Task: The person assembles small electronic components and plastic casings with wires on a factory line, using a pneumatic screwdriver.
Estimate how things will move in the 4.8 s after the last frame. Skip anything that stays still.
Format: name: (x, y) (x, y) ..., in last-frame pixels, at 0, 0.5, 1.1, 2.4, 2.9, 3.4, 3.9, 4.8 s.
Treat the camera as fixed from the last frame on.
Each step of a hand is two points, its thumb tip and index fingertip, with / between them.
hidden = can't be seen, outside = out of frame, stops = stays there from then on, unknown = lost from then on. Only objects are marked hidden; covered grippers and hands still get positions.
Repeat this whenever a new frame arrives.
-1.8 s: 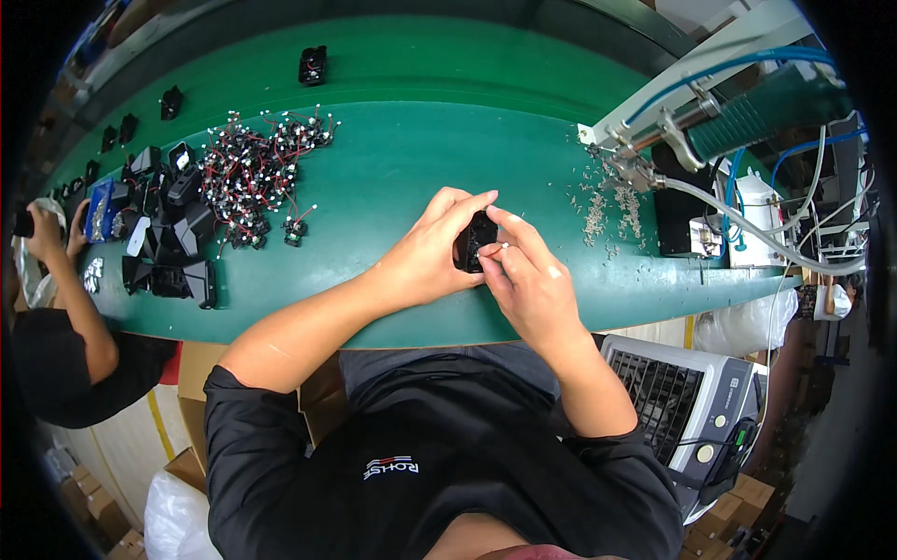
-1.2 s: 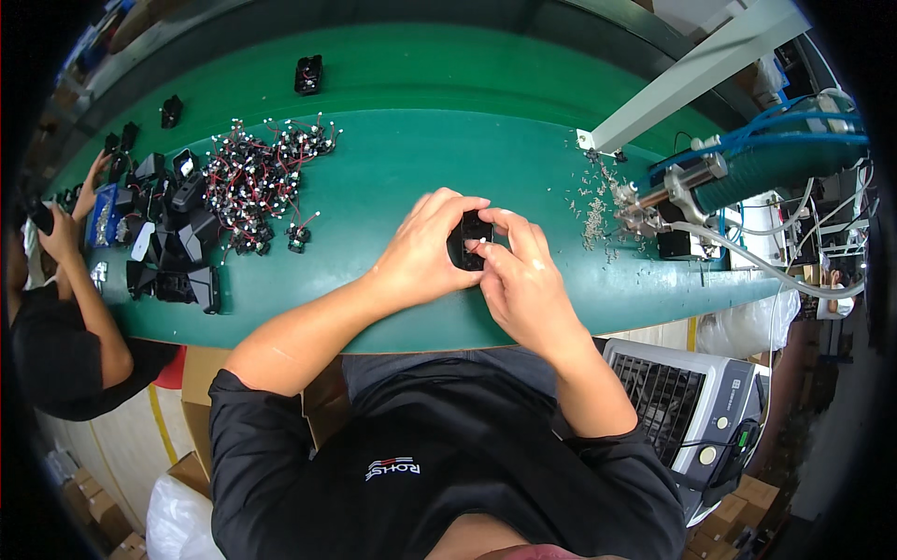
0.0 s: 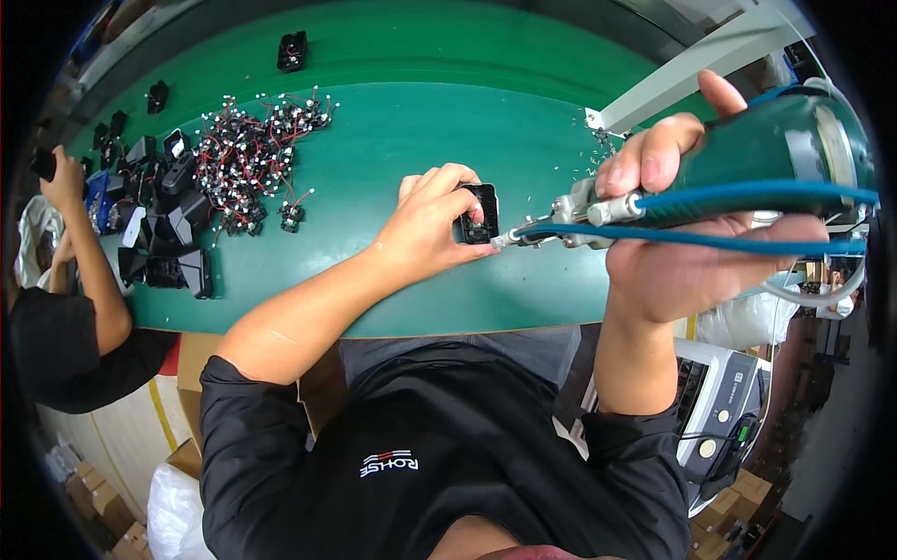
black plastic casing: (478, 214) (477, 215) (474, 214) (446, 180) (369, 46) (304, 53) stops
green pneumatic screwdriver: (715, 175) (691, 173) (722, 151) (781, 152) (712, 154) (779, 136) stops
black plastic casing: (196, 273) (196, 273) (196, 273) (196, 273) (196, 273) (196, 273) (214, 260) (449, 161)
small wired electronic component: (292, 214) (292, 214) (292, 214) (292, 214) (292, 214) (292, 214) (306, 201) (502, 240)
left hand: (485, 253)/(471, 222) (487, 252)/(472, 223) (484, 250)/(482, 181) (447, 152)/(469, 164) (382, 67)/(363, 24) (177, 276)/(164, 263) (234, 260)/(205, 268) (426, 126)/(467, 144)
right hand: (827, 308)/(709, 63) (770, 268)/(649, 92) (849, 247)/(720, 34) unknown

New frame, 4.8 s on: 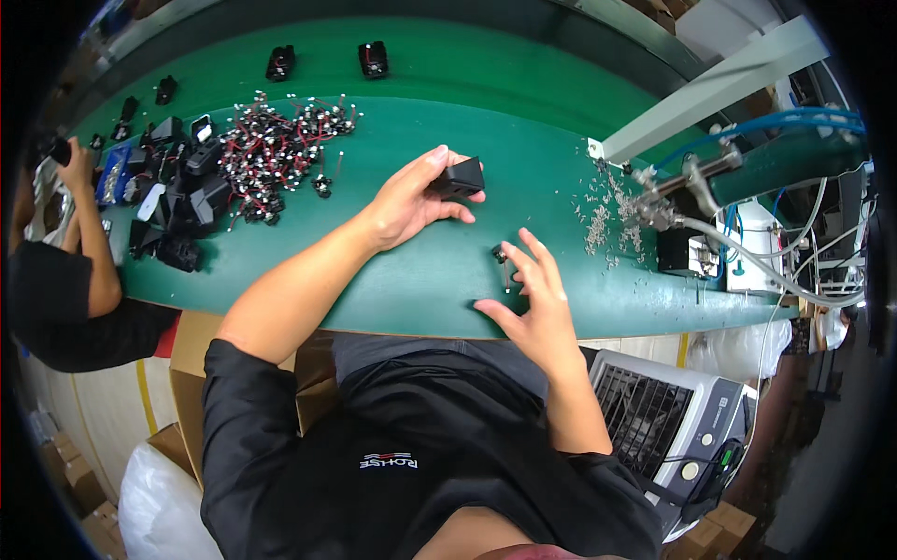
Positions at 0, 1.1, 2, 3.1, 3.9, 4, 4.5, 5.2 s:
green pneumatic screwdriver: (764, 168) (764, 168) (764, 168) (685, 168) (668, 176) (664, 174) (663, 177) (660, 145)
black plastic casing: (460, 178) (495, 238) (491, 227) (482, 227) stops
small wired electronic component: (502, 256) (494, 248) (488, 233) (482, 238) hidden hidden hidden (485, 238)
left hand: (442, 143)/(477, 164) (492, 276)/(516, 205) (490, 261)/(500, 193) (488, 264)/(474, 237) (490, 263)/(476, 236) (489, 264)/(482, 230) (491, 261)/(475, 235) (488, 261)/(493, 206)
right hand: (495, 285)/(510, 253) (504, 261)/(506, 250) (516, 256)/(509, 222) (777, 231)/(662, 96) (763, 237)/(643, 100) (758, 235)/(637, 100) (753, 242)/(632, 110) (786, 258)/(645, 72)

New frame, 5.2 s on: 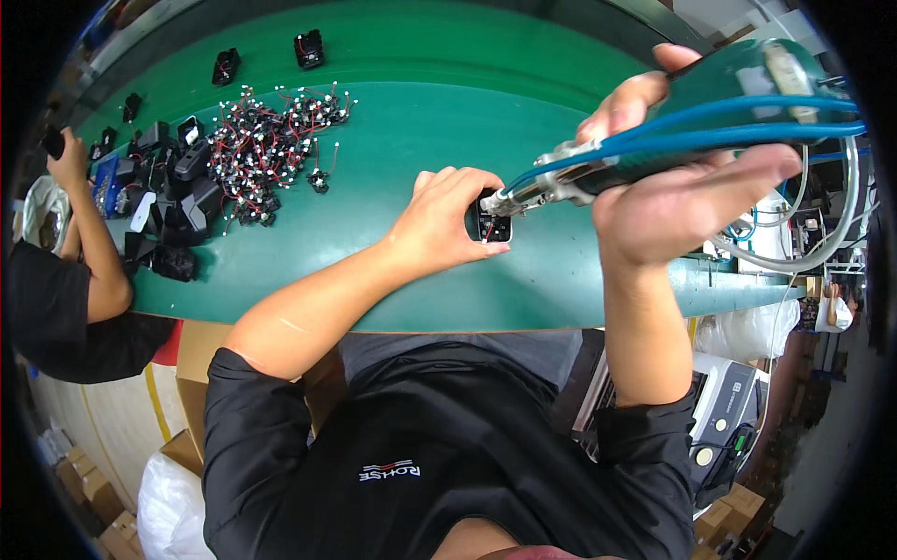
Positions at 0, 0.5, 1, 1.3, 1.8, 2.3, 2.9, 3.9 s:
green pneumatic screwdriver: (687, 126) (659, 133) (748, 100) (756, 121) (778, 142) stops
black plastic casing: (491, 217) (490, 219) (466, 192) (377, 53) (355, 38) stops
small wired electronic component: (492, 224) (491, 227) (465, 198) hidden hidden hidden hidden hidden
small wired electronic component: (320, 179) (320, 179) (320, 179) (320, 179) (320, 179) (320, 179) (320, 179) (487, 242)
left hand: (497, 247)/(499, 190) (498, 250)/(499, 191) (475, 229)/(483, 158) (387, 77)/(381, 31) (250, 105)/(244, 61) (210, 251)/(172, 223) (211, 272)/(148, 260) (477, 207)/(472, 132)
right hand: (814, 251)/(665, 45) (762, 191)/(622, 62) unknown

